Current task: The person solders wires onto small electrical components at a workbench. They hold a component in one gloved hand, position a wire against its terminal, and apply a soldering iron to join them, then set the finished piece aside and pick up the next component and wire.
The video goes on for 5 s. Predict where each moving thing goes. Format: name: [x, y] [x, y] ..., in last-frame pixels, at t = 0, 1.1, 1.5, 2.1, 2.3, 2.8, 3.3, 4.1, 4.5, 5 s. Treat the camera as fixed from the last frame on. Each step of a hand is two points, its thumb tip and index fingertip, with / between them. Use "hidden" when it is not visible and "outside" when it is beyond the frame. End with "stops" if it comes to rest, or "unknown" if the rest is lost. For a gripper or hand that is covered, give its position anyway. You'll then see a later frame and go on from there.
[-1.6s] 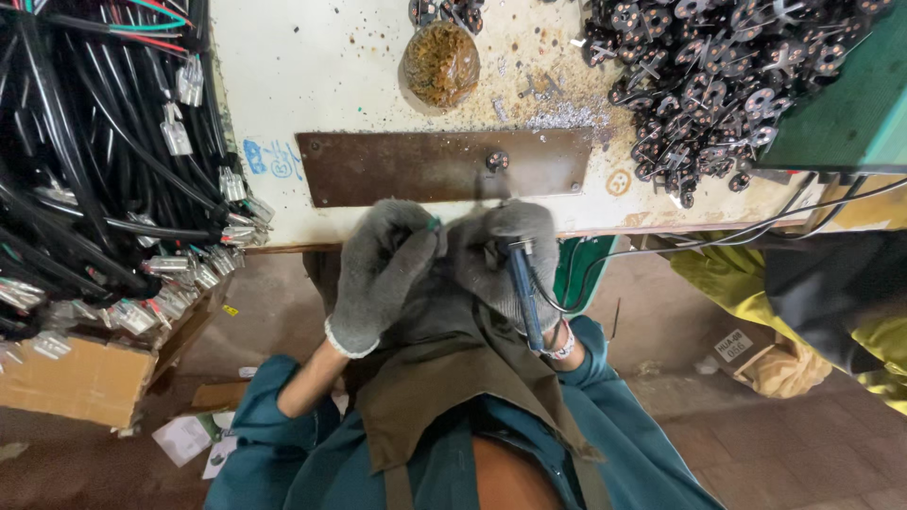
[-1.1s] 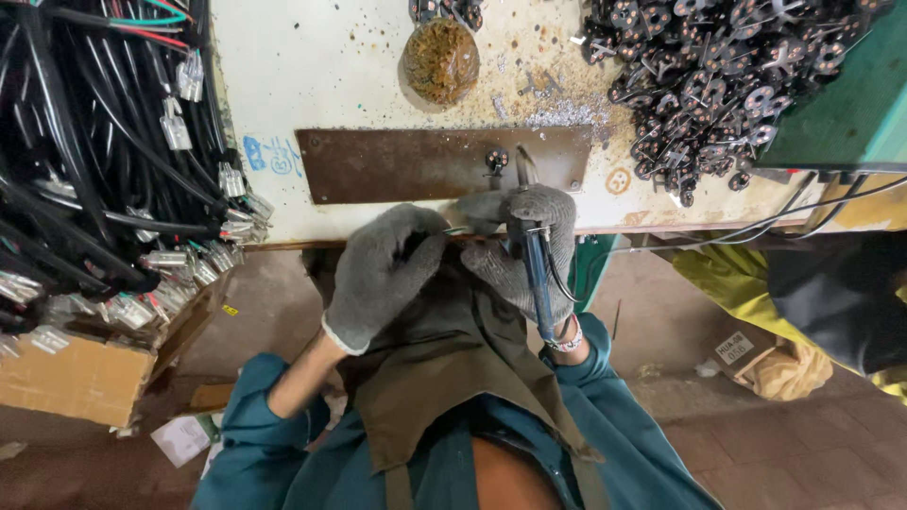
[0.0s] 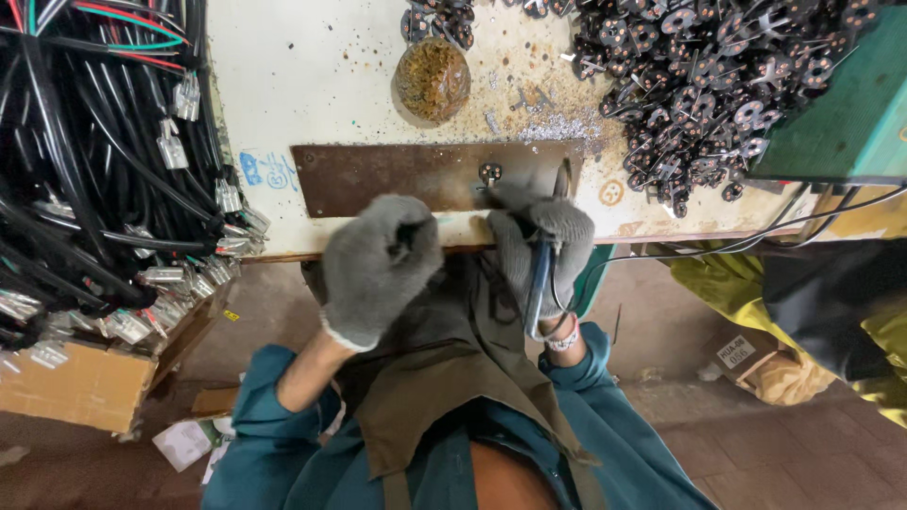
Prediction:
blue-handled soldering iron: [543, 255] [511, 249] [526, 270] [518, 270] [519, 264] [516, 267] [514, 268] [588, 273] [532, 235] [513, 250]
black cable with red and green wires: [404, 244] [328, 261] [329, 259] [332, 255] stops
round black contact disc: [490, 173] [490, 173] [490, 173] [490, 173] [490, 173] [490, 173] [490, 173] [453, 194] stops
left hand: [432, 228]/[423, 226] [438, 203]/[434, 193] [445, 214]/[443, 198] [453, 206]/[444, 204] [457, 194]/[448, 193] [452, 213]/[451, 193] [455, 212]/[449, 192] [447, 211]/[443, 206] [446, 214]/[440, 208] [446, 203]/[438, 198]
right hand: [492, 214]/[543, 210] [456, 239]/[498, 203] [487, 253]/[511, 227] [489, 249]/[499, 228] [492, 244]/[499, 226] [495, 234]/[497, 234] [492, 235]/[491, 231] [547, 215]/[553, 207] [504, 201]/[510, 192] [475, 209]/[477, 199]

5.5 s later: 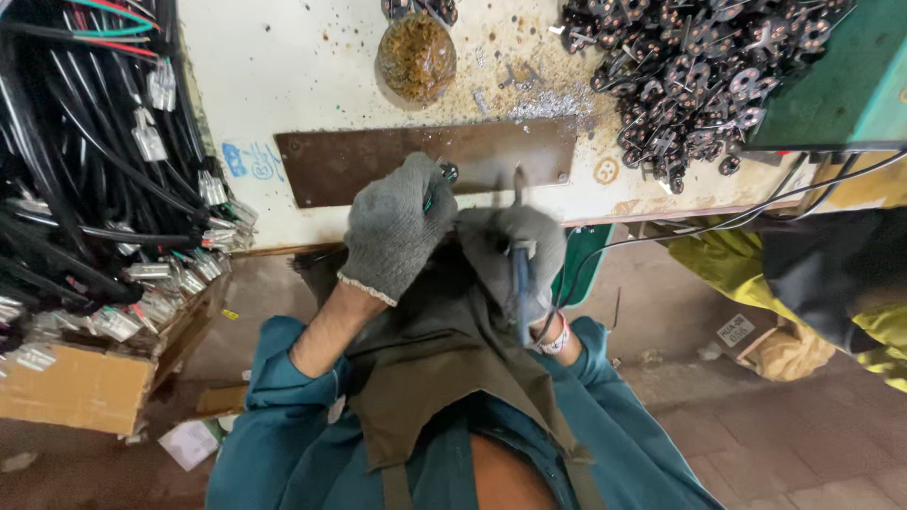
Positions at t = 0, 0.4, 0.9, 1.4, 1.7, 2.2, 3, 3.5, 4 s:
blue-handled soldering iron: [520, 262] [517, 250] [529, 233] [524, 238] [524, 230] [545, 221] [498, 240] [509, 224] [504, 230]
black cable with red and green wires: [333, 255] [418, 182] [426, 213] [416, 225] [418, 225] [361, 176] [417, 230] [309, 246] [320, 257]
round black contact disc: [448, 171] [430, 167] [426, 172] [432, 177] [434, 177] [355, 102] [436, 194] [447, 181] [453, 185]
left hand: [449, 181]/[435, 186] [432, 212]/[442, 180] [438, 221]/[437, 210] [440, 226]/[437, 213] [444, 224]/[438, 214] [391, 154]/[388, 154] [430, 241]/[428, 231] [432, 205]/[428, 190] [440, 194]/[432, 179]
right hand: [468, 226]/[482, 218] [472, 225]/[480, 218] [461, 218]/[492, 189] [460, 222]/[488, 186] [461, 238]/[499, 188] [483, 200]/[503, 177] [452, 226]/[469, 201] [462, 201]/[485, 183] [452, 210]/[483, 183]

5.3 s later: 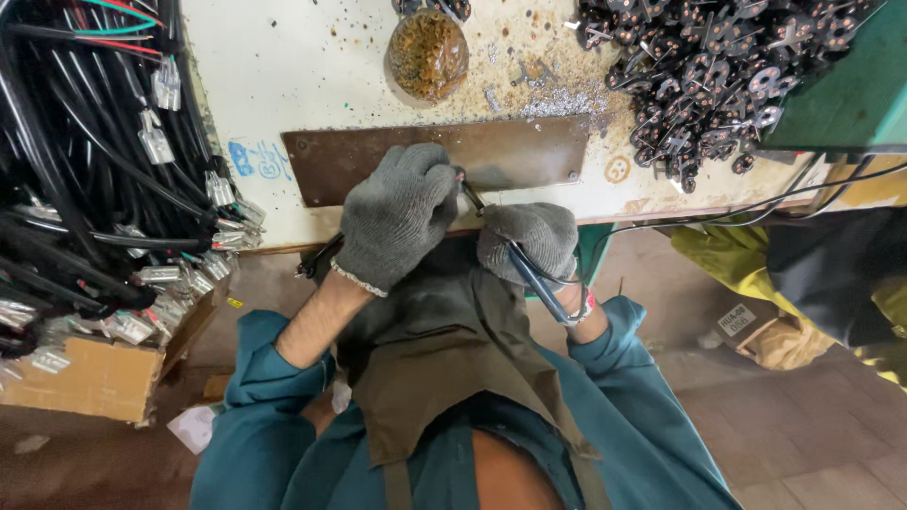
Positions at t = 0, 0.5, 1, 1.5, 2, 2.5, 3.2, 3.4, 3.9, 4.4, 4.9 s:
blue-handled soldering iron: [516, 255] [515, 253] [508, 254] [597, 279] [624, 103] [565, 226] [539, 209] [528, 203] [560, 228] [517, 204] [525, 223]
round black contact disc: [459, 174] [459, 175] [459, 174] [460, 173] [460, 172] [461, 169] [434, 164] [434, 164] [436, 166] [437, 165] [449, 172]
round black contact disc: hidden hidden hidden hidden hidden [514, 164] [486, 143] [490, 122] [496, 136] [485, 154] [474, 173]
left hand: [455, 186]/[444, 185] [452, 195]/[446, 183] [452, 197]/[448, 184] [450, 179]/[444, 177] [456, 178]/[444, 180] [458, 172]/[449, 173] [422, 168]/[416, 172] [423, 171]/[419, 170] [429, 169]/[418, 175] [431, 168]/[419, 175] [439, 181]/[433, 176]
right hand: [489, 225]/[489, 220] [490, 221]/[496, 216] [476, 226]/[482, 222] [533, 235]/[566, 228] [602, 38]/[645, 21] [525, 180]/[558, 181] [486, 175]/[522, 162] [487, 172]/[511, 164] [518, 207]/[536, 193] [500, 183]/[493, 158] [489, 210]/[496, 187]

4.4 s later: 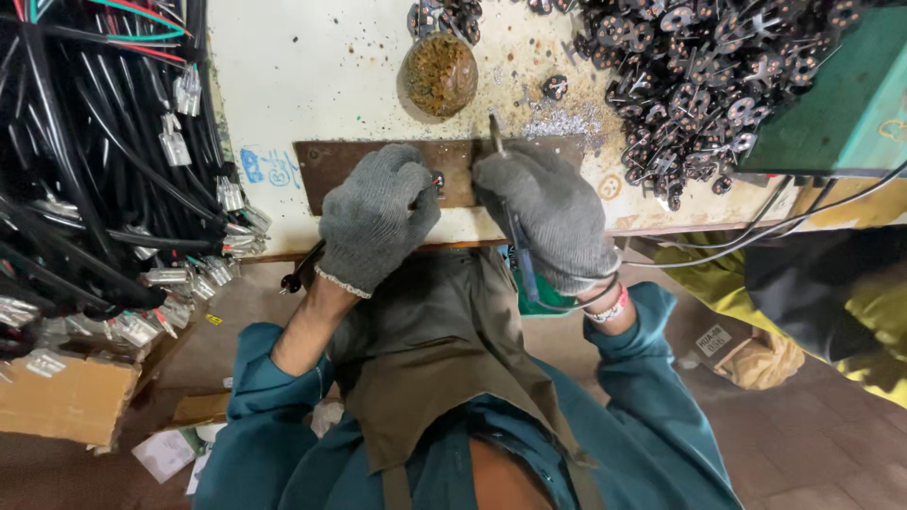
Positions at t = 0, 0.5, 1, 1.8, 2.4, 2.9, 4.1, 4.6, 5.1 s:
blue-handled soldering iron: [513, 220] [520, 238] [528, 232] [530, 222] [522, 243] [528, 226] [529, 215] [521, 215] [558, 212]
black cable with red and green wires: [313, 258] [318, 257] [320, 259] [333, 255] [334, 251] [314, 269] hidden hidden hidden
round black contact disc: [437, 180] [448, 188] [448, 194] [449, 166] [448, 155] [430, 178] hidden hidden hidden
round black contact disc: [483, 171] [472, 189] [471, 200] [465, 179] [460, 175] [483, 172] stops
left hand: [431, 183]/[420, 189] [438, 196]/[433, 191] [437, 204]/[431, 198] [459, 185]/[436, 170] [459, 174]/[438, 157] [421, 191]/[416, 180] unknown
right hand: [496, 200]/[491, 175] [486, 224]/[493, 203] [487, 202]/[502, 195] [496, 190]/[519, 174] [483, 210]/[513, 198] [492, 204]/[519, 191] [500, 181]/[527, 172] [487, 178]/[512, 171] [516, 181]/[555, 169]

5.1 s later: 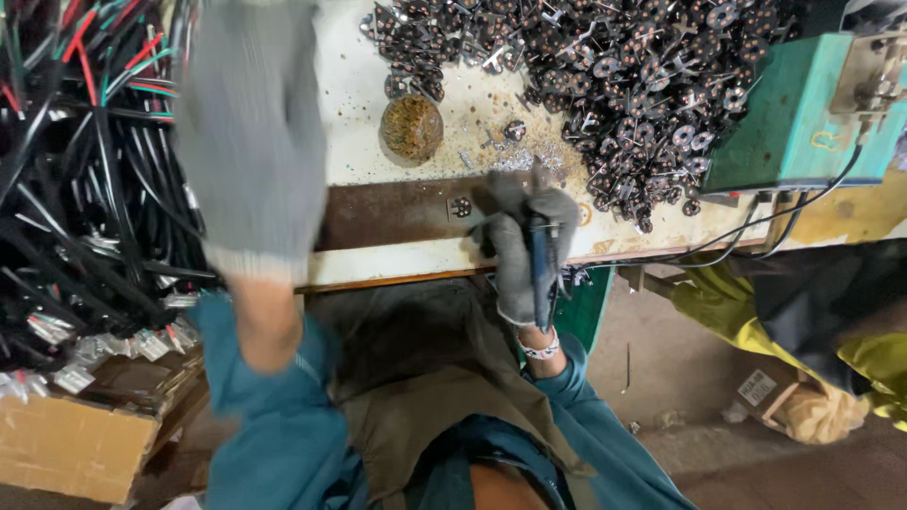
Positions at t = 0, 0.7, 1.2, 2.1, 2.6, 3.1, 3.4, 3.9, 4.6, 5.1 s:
blue-handled soldering iron: [541, 244] [518, 273] [522, 274] [507, 265] [539, 271] [532, 260] [544, 265] [573, 256] [592, 259] [584, 254]
black cable with red and green wires: hidden [408, 276] [437, 289] [443, 295] [462, 295] [478, 289] [470, 287] [425, 278] [429, 274] hidden
round black contact disc: hidden [453, 267] [460, 274] [460, 281] [484, 269] [488, 259] [495, 255] [520, 226] [530, 212] hidden
right hand: [500, 219]/[535, 205] [471, 268]/[474, 242] [474, 279]/[461, 262] [461, 294]/[456, 273] [468, 287]/[470, 269] [497, 271]/[491, 242] [496, 267]/[491, 247] [525, 225]/[563, 201] [542, 222]/[571, 208] [541, 223]/[570, 208]

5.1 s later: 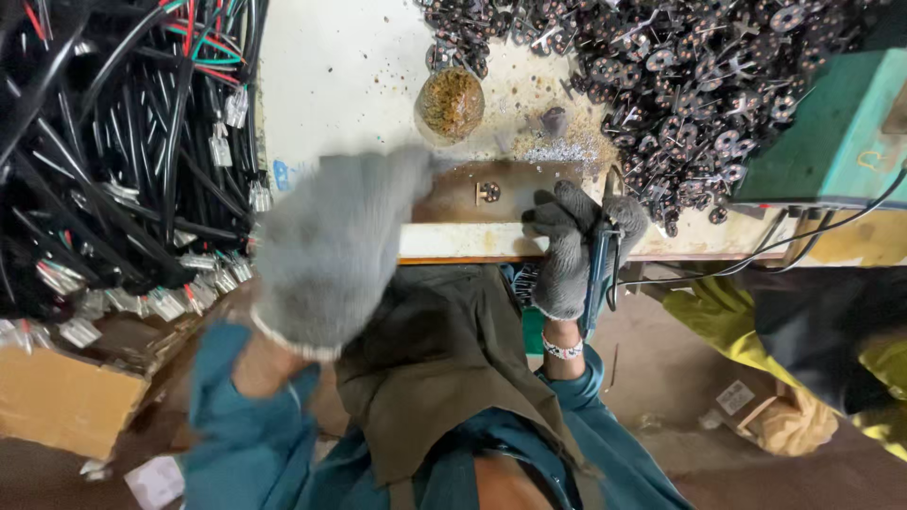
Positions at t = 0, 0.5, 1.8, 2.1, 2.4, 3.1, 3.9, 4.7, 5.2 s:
blue-handled soldering iron: [602, 252] [597, 252] [554, 305] [585, 288] [563, 291] [535, 277] [532, 286] [538, 277] [546, 265]
black cable with red and green wires: hidden hidden [426, 275] [465, 271] [432, 248] [444, 263] [449, 259] [457, 274] [403, 176]
left hand: [423, 183]/[421, 130] [460, 33]/outside [432, 247]/[419, 234] [437, 294]/[440, 278] [435, 256]/[432, 251] [444, 269]/[439, 256] [448, 278]/[441, 261] [455, 278]/[453, 273] [433, 160]/[426, 162]
right hand: [561, 218]/[593, 205] [555, 213]/[579, 200] [616, 253]/[564, 196] [506, 235]/[520, 231] [512, 239]/[525, 232] [470, 265]/[488, 251] [460, 267]/[464, 261] [487, 261]/[507, 248] [495, 228]/[536, 215]

